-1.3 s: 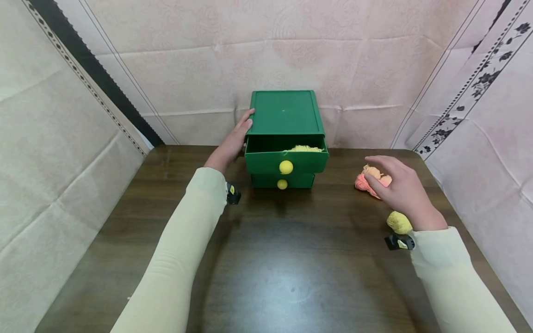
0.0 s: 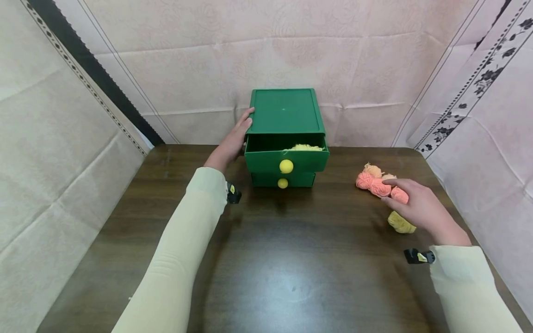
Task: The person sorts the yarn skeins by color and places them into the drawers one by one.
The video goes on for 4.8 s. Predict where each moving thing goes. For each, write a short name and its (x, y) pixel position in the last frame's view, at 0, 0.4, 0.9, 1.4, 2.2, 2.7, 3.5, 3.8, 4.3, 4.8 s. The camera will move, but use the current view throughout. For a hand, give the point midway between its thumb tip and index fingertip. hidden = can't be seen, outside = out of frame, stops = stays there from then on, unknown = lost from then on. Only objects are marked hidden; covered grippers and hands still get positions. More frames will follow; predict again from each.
yellow yarn skein: (401, 222) (401, 222) (400, 220) (400, 221) (398, 222) (385, 212) (362, 188) (360, 182) (356, 174) (352, 168)
right hand: (381, 191) (385, 201) (388, 213) (391, 218) (389, 224) (377, 212) (356, 188) (353, 182) (349, 175) (345, 169)

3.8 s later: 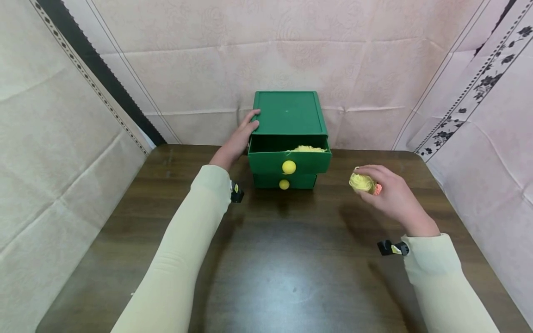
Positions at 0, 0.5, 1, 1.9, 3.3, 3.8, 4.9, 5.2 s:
yellow yarn skein: (362, 183) (359, 175) (355, 169) (350, 158) (329, 140) (321, 136) (296, 136) (292, 136)
right hand: (355, 183) (351, 176) (347, 170) (342, 159) (324, 142) (316, 138) (291, 138) (287, 140)

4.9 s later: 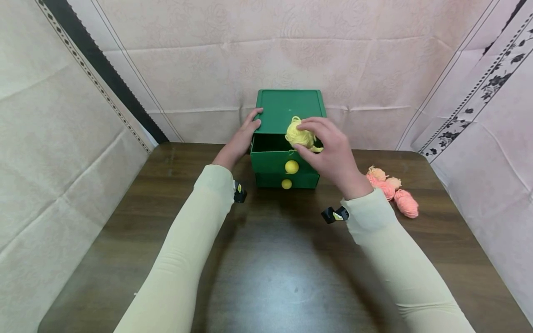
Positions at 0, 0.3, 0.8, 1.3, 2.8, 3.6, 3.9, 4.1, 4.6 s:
yellow yarn skein: (300, 136) (296, 136) (288, 138) (286, 140) (267, 145) (267, 145) (267, 145) (267, 145) hidden
right hand: (295, 137) (291, 140) (284, 142) (285, 143) (289, 163) (287, 172) (287, 168) (287, 164) (286, 155)

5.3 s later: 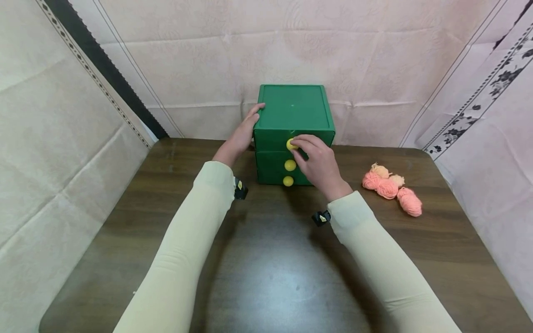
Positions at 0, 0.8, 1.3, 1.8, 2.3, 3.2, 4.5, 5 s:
right hand: (288, 148) (289, 149) (294, 156) (289, 162) (283, 166) (284, 169) (283, 180) (283, 184)

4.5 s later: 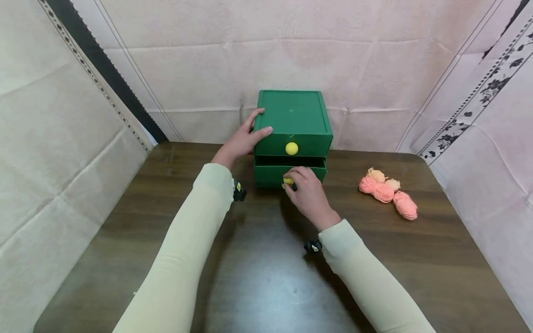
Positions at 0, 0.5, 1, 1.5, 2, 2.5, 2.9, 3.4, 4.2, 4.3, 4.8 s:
right hand: (282, 183) (281, 186) (282, 191) (282, 194) (284, 194) (290, 190) (297, 183) (308, 179) (329, 173) (331, 172) (338, 172)

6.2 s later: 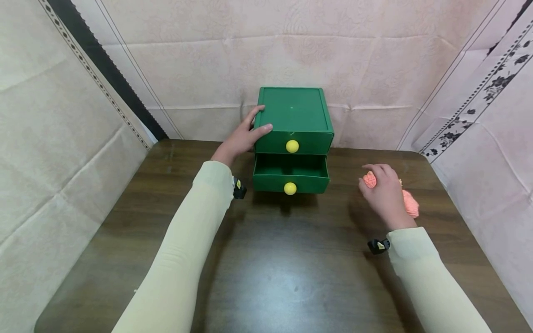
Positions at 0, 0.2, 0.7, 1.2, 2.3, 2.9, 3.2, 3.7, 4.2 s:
right hand: (360, 174) (364, 175) (370, 178) (371, 181) (371, 185) (370, 189) (368, 188) (365, 185) (362, 182)

